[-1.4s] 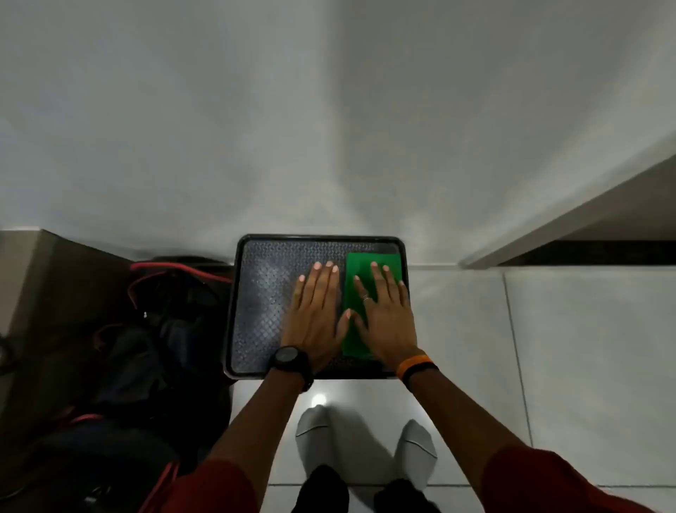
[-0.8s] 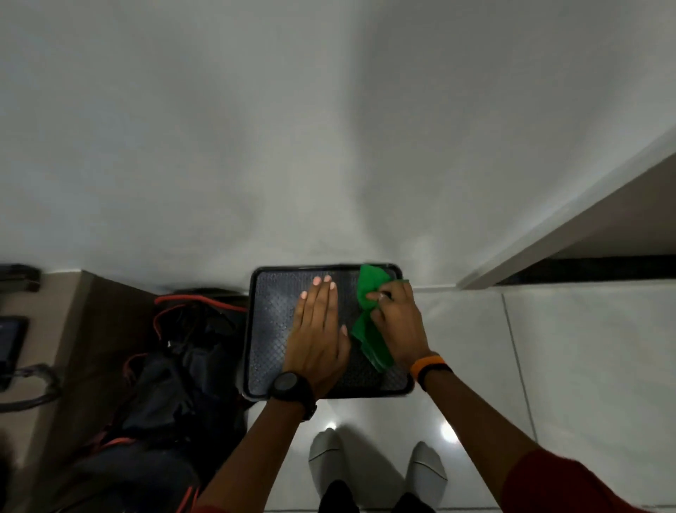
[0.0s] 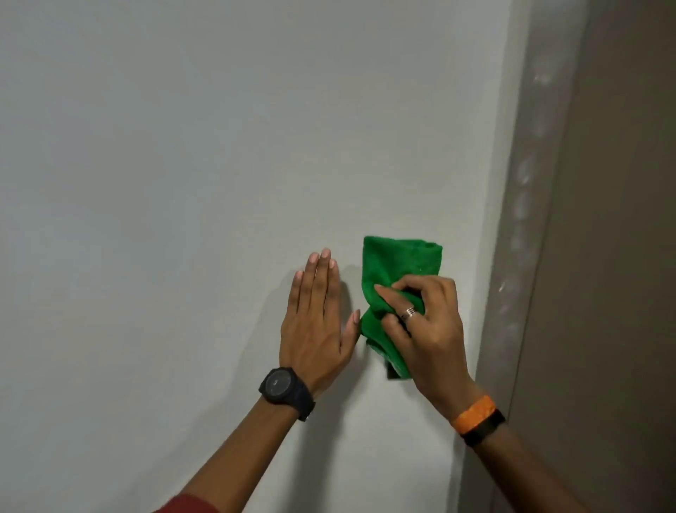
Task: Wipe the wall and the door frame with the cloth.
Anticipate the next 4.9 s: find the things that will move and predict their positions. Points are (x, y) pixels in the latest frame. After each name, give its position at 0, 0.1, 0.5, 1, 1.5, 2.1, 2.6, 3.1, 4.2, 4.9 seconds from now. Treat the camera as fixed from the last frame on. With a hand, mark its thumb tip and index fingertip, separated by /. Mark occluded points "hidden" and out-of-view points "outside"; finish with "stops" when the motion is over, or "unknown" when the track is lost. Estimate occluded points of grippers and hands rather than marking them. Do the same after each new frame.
green cloth: (398, 299) (435, 238) (552, 118) (564, 78) (550, 140) (538, 212) (531, 267) (525, 287) (510, 366) (513, 347)
left hand: (354, 306)/(329, 263) (383, 252)/(356, 207) (480, 152)/(458, 94) (478, 141)/(464, 86) (479, 156)/(466, 101) (478, 194)/(466, 144) (467, 224)/(462, 180) (460, 258)/(459, 217) (457, 289)/(454, 247) (459, 312)/(451, 270)
right hand: (395, 303)/(391, 286) (432, 242)/(428, 224) (497, 138)/(510, 123) (522, 81)/(568, 18) (511, 137)/(551, 82) (498, 208)/(535, 161) (492, 262)/(527, 222) (488, 281)/(520, 244) (474, 362)/(507, 330) (477, 341)/(512, 311)

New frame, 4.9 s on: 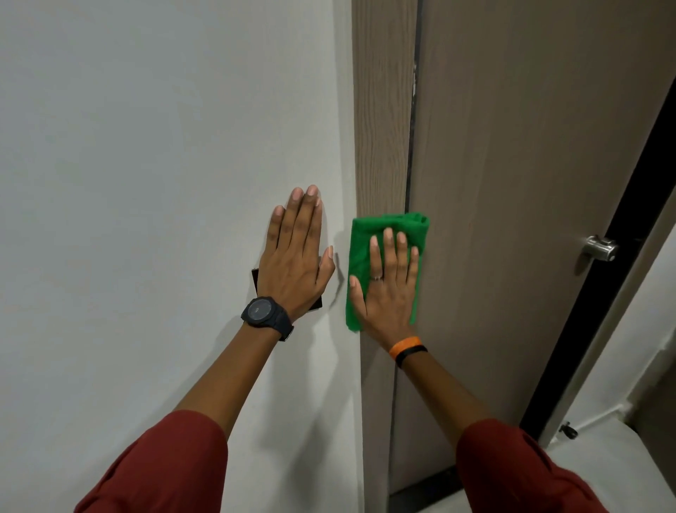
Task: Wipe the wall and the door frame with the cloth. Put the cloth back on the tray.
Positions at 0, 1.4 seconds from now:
green cloth: (386, 272) outside
left hand: (328, 242)/(312, 194) outside
right hand: (354, 271)/(383, 234) outside

